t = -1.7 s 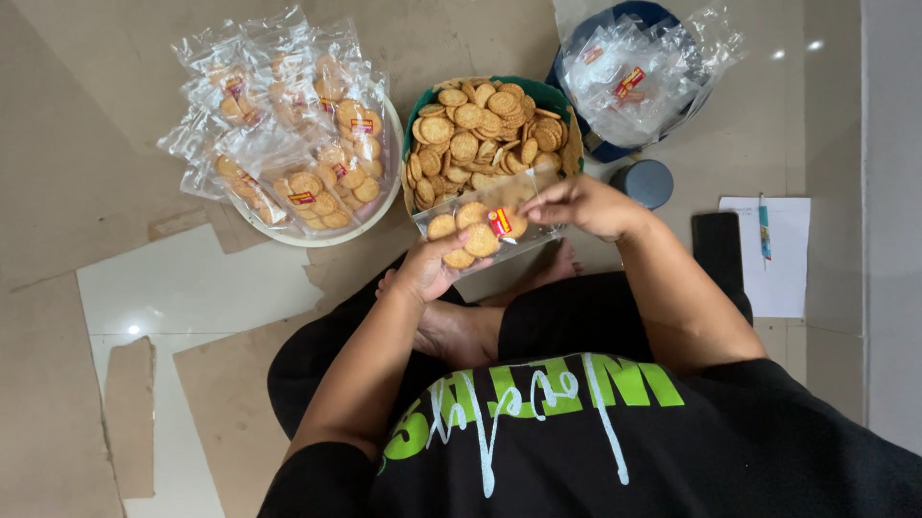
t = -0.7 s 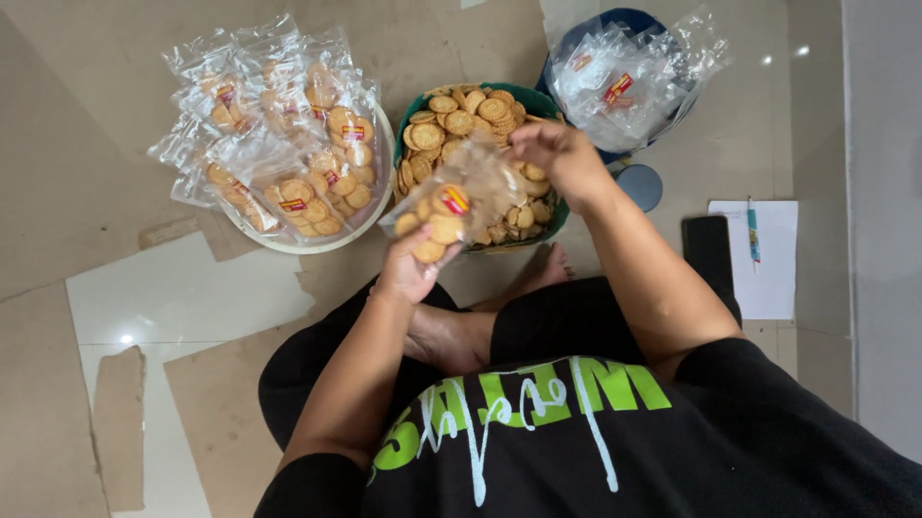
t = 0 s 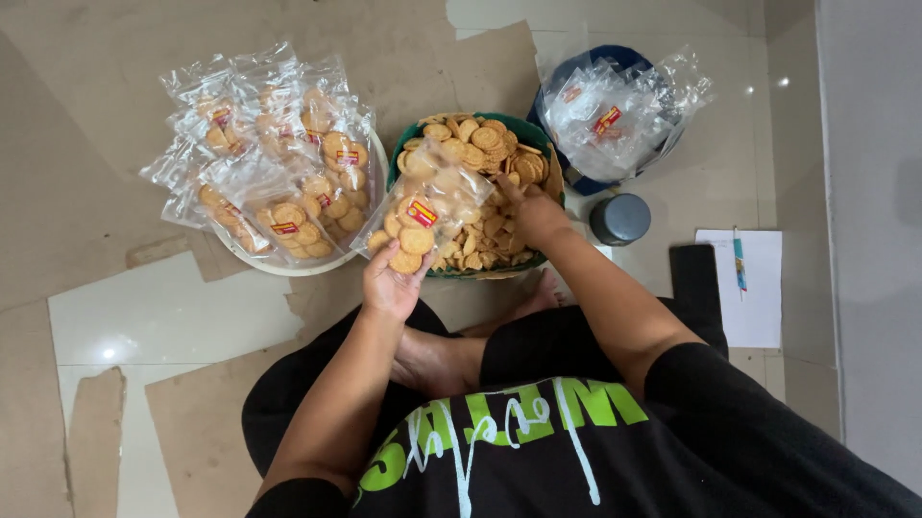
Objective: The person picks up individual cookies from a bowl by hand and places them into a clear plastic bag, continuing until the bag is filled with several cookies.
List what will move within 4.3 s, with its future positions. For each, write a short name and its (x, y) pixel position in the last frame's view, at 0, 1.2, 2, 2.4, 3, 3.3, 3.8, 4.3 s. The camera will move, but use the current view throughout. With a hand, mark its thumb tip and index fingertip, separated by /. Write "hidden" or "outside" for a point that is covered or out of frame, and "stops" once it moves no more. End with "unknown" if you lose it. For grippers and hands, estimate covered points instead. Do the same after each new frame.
clear plastic bag with red label: (422, 213) (443, 216) (450, 227) (451, 225) (457, 247) (420, 232) (390, 229) (429, 238)
round golden cookie: (416, 211) (441, 213) (452, 223) (457, 221) hidden hidden hidden hidden
round golden cookie: hidden (490, 195) (476, 232) (476, 230) hidden hidden hidden hidden
left hand: (394, 239)/(398, 229) (425, 237)/(415, 231) (438, 241)/(427, 233) (436, 239)/(428, 231) (456, 260)/(459, 250) (427, 243)/(429, 235) (386, 230)/(399, 221) (438, 246)/(434, 231)
right hand: (517, 224)/(501, 172) (500, 188)/(501, 178) (482, 220)/(482, 216) (486, 222)/(486, 212) (471, 214)/(459, 212) (499, 160)/(502, 160) (501, 216)/(498, 200) (476, 225)/(479, 208)

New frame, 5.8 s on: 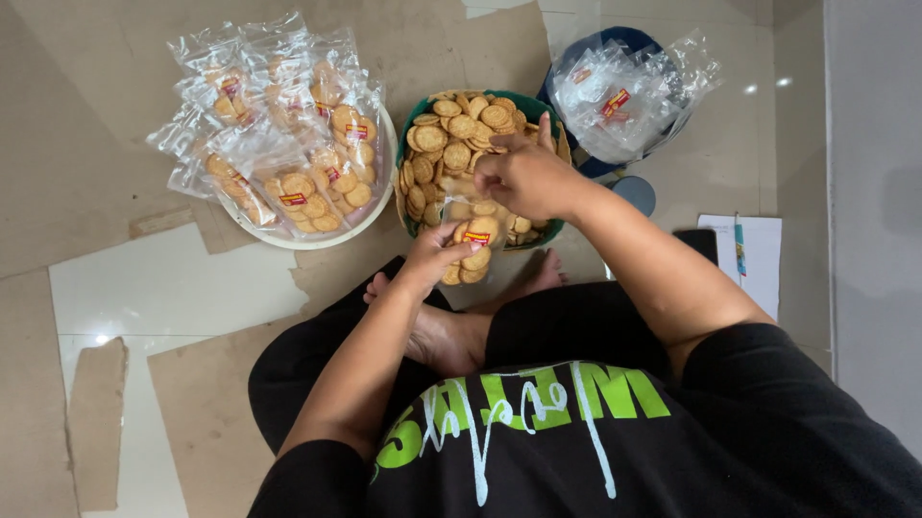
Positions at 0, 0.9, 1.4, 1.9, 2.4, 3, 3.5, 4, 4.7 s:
clear plastic bag with red label: (473, 237) (478, 241) (476, 239) (477, 242) (481, 236) (489, 252) (487, 256) (488, 262) (483, 248)
round golden cookie: hidden (483, 208) (470, 220) (475, 226) hidden hidden hidden hidden hidden
left hand: (481, 252)/(476, 224) (486, 256)/(481, 229) (483, 252)/(476, 231) (485, 250)/(481, 231) (487, 238)/(483, 228) (476, 219)/(474, 211) (471, 207)/(479, 216) (475, 208)/(475, 212) (453, 202)/(455, 213)
right hand: (495, 194)/(493, 193) (498, 203)/(493, 196) (490, 217)/(479, 205) (490, 218)/(489, 207) (487, 198)/(496, 154) (484, 219)/(482, 211) (489, 207)/(489, 212) (484, 212)/(483, 212) (487, 190)/(497, 201)

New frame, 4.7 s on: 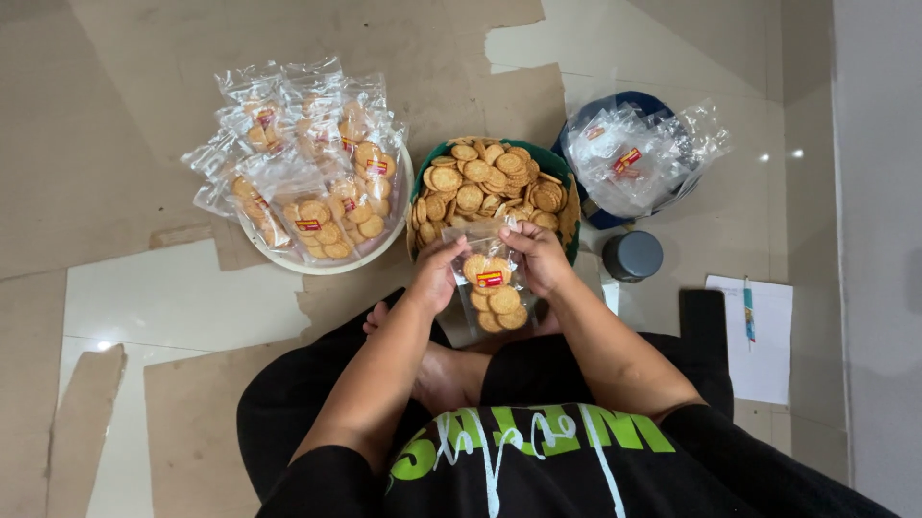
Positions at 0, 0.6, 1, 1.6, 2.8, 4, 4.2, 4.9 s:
clear plastic bag with red label: (488, 281) (487, 283) (498, 281) (503, 294) (496, 306) (485, 296) (483, 304) (499, 298)
left hand: (464, 235)/(464, 246) (476, 242)/(473, 242) (475, 241)/(471, 241) (472, 261)/(469, 261) (468, 268)/(469, 268) (478, 257)/(478, 261) (480, 261)/(479, 261) (469, 254)/(470, 261)
right hand: (498, 227)/(506, 238) (486, 238)/(493, 245) (497, 227)/(504, 239) (480, 246)/(488, 252) (489, 251)/(497, 261) (492, 252)/(494, 258) (481, 262)/(484, 260) (498, 237)/(502, 251)

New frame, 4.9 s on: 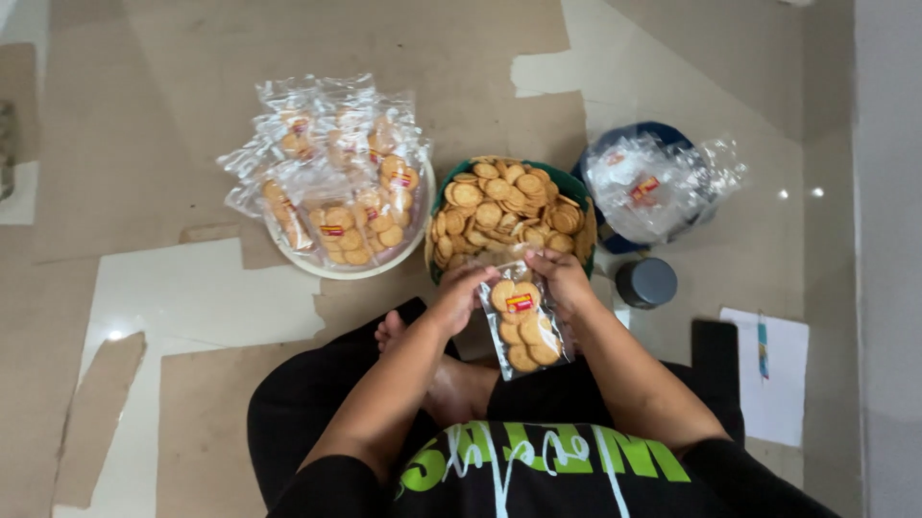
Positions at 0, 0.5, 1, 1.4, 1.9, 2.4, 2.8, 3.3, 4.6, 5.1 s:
clear plastic bag with red label: (520, 311) (506, 316) (508, 313) (518, 307) (525, 302) (517, 307) (520, 305) (526, 299) (378, 216) (404, 209)
left hand: (493, 265)/(493, 272) (502, 272)/(501, 272) (496, 264)/(492, 268) (493, 265)/(485, 270) (489, 263)/(483, 269) (498, 261)/(500, 263) (498, 263)/(496, 265) (493, 264)/(489, 267) (318, 204)/(319, 206) (333, 214)/(301, 193)
right hand: (524, 250)/(527, 264) (499, 267)/(505, 275) (506, 261)/(513, 269) (525, 253)/(530, 262) (538, 247)/(537, 255) (517, 253)/(519, 260) (520, 255)/(527, 261) (539, 242)/(542, 255) (544, 234)/(535, 244) (542, 238)/(537, 246)

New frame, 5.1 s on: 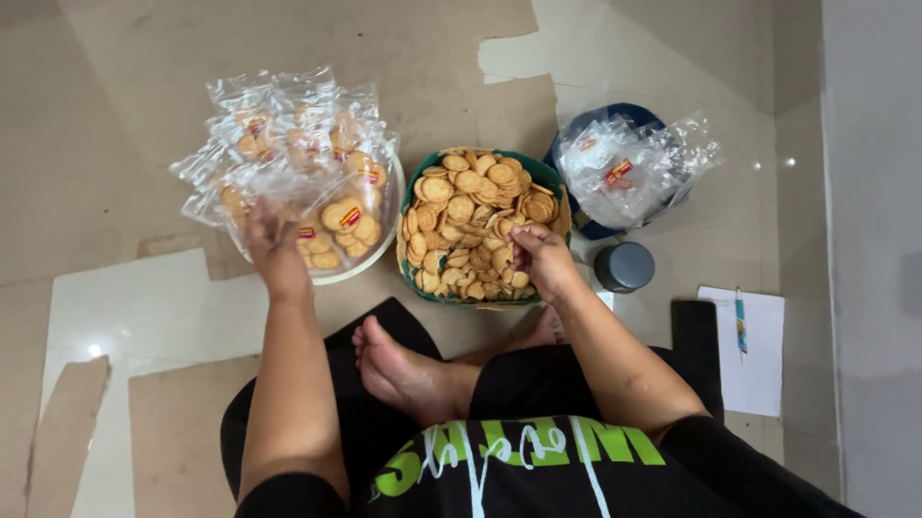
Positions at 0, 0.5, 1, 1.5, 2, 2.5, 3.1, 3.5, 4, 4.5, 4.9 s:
clear plastic bag with red label: (622, 171) (622, 171) (634, 174) (641, 161) (477, 225) (452, 249) (459, 289) (472, 303) (508, 268) (487, 279) (467, 251)
left hand: (298, 218)/(263, 199) (469, 290)/(472, 271) (466, 297)/(471, 282) (469, 287)/(475, 272) (442, 221)/(465, 223) (390, 209)/(439, 197) (446, 233)/(483, 230) (477, 279)/(504, 264) (470, 280)/(487, 257) (480, 252)/(495, 263) (437, 225)/(477, 236)
right hand: (513, 228)/(509, 237) (581, 195)/(587, 187) (618, 203)/(660, 151) (671, 166)/(674, 157) (513, 236)/(517, 222) (489, 260)/(489, 241) (478, 260)/(480, 242) (506, 287)/(509, 276) (543, 260)/(544, 255) (508, 268)/(521, 264) (540, 214)/(540, 204)

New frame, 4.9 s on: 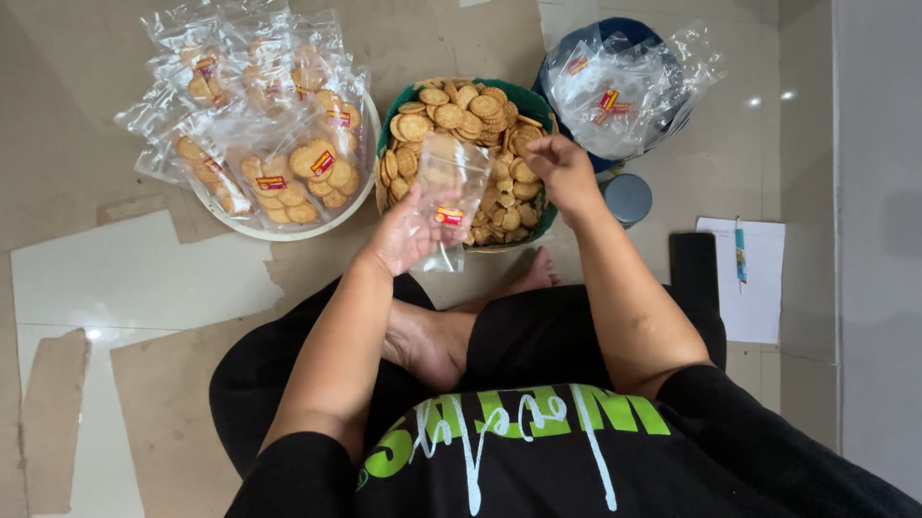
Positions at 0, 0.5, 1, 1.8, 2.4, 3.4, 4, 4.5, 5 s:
clear plastic bag with red label: (448, 204) (449, 201) (450, 203) (456, 210) (465, 218) (475, 228) (467, 172) (443, 160) (443, 161)
round golden cookie: hidden hidden hidden (505, 148) (506, 138) (494, 171) (443, 186) (411, 164) (411, 168)
left hand: (413, 178)/(459, 187) (412, 178)/(453, 189) (415, 180)/(454, 189) (422, 183)/(463, 196) (430, 188)/(473, 208) (448, 192)/(486, 219) (371, 158)/(448, 171) (423, 179)/(419, 185) (417, 182)/(420, 187)
right hand: (528, 157)/(527, 146) (491, 208)/(497, 187) (511, 206)/(501, 176) (517, 156)/(513, 144) (513, 138)/(525, 124) (495, 172)/(502, 145) (508, 173)/(523, 171) (542, 124)/(537, 110) (525, 171)/(530, 157)

